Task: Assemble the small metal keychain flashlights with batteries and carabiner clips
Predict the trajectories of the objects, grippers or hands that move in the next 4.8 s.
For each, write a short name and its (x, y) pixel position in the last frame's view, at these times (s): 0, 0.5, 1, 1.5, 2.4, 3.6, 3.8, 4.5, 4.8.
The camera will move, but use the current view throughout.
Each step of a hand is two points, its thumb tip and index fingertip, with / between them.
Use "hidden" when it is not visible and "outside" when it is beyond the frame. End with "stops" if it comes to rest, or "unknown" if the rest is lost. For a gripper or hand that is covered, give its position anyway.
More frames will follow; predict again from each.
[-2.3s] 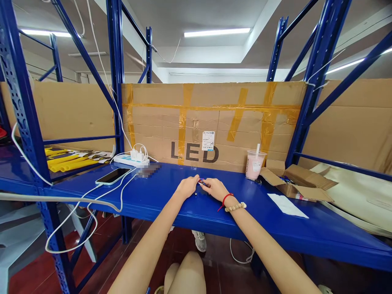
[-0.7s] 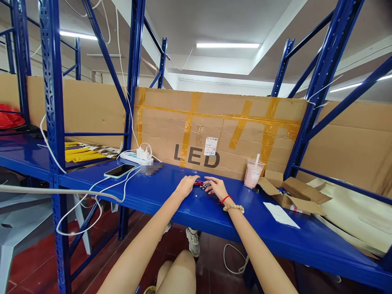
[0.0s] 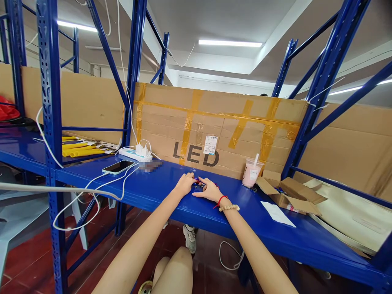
left hand: (191, 181)/(197, 182) (199, 186)/(200, 182) (200, 188)/(200, 184) (195, 181)/(194, 177) (197, 181)/(196, 180) (199, 178)/(197, 182) stops
right hand: (194, 194)/(198, 177) (209, 178)/(207, 175) (207, 179)/(204, 175) (207, 176)/(203, 177) (205, 178)/(202, 178) (202, 178)/(198, 174) (201, 178)/(196, 176) (197, 185)/(195, 182) (197, 186)/(195, 183)

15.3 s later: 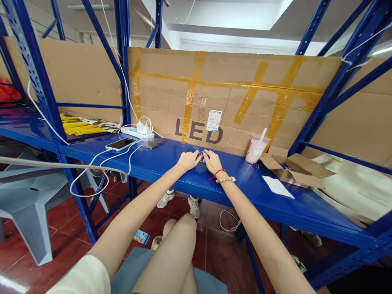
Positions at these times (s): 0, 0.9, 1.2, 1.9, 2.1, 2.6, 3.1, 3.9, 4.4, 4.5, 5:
blue keychain flashlight: (201, 155) (201, 154) (201, 154) (201, 155) (201, 155) (202, 156) hidden hidden hidden hidden (197, 148)
left hand: (202, 156)/(198, 154) (201, 155)/(199, 157) (201, 155)/(199, 158) (202, 155)/(200, 159) (202, 154)/(200, 161) (201, 156)/(199, 159) (200, 160)/(199, 159) (194, 156)/(194, 155) (191, 157)/(191, 156) (191, 156)/(191, 155) (194, 150)/(196, 148)
right hand: (204, 152)/(200, 151) (202, 152)/(198, 151) (202, 152)/(199, 151) (202, 152)/(198, 150) (202, 152)/(198, 150) (206, 151)/(203, 150) (217, 153)/(214, 152) (220, 154)/(220, 151) (220, 161)/(218, 157) stops

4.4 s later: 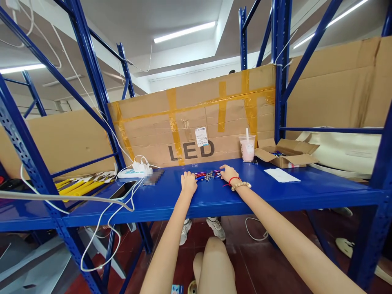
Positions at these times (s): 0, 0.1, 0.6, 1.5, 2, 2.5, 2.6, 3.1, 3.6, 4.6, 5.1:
blue keychain flashlight: hidden hidden (198, 168) (204, 173) (201, 171) (202, 172) (202, 172) (204, 173) hidden hidden hidden
left hand: (195, 178)/(195, 178) (195, 178)/(195, 177) (195, 171)/(197, 169) (206, 174)/(204, 172) (204, 175)/(202, 173) (204, 177)/(202, 172) (204, 177)/(202, 172) (207, 179)/(204, 174) (211, 182)/(210, 175) unknown
right hand: (222, 172)/(219, 169) (223, 172)/(220, 169) (225, 172)/(221, 171) (212, 179)/(215, 181) (215, 176)/(215, 175) (214, 177)/(214, 176) (214, 177)/(214, 177) (214, 178)/(214, 177) (218, 174)/(220, 175) (194, 170)/(199, 172) unknown

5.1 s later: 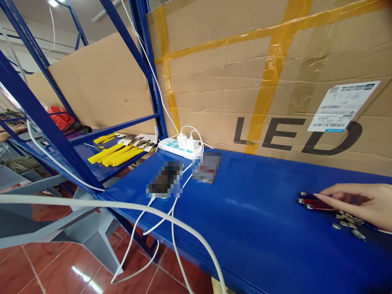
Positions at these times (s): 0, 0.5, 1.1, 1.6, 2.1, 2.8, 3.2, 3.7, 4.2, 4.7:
blue keychain flashlight: hidden outside (341, 207) (295, 173) (325, 197) (315, 196) (319, 199) (320, 204) (315, 200) (318, 202)
red keychain flashlights: (316, 203) (316, 203) (316, 203) (316, 203) (316, 203) (314, 203) (317, 204) (319, 203) (321, 203) (325, 203)

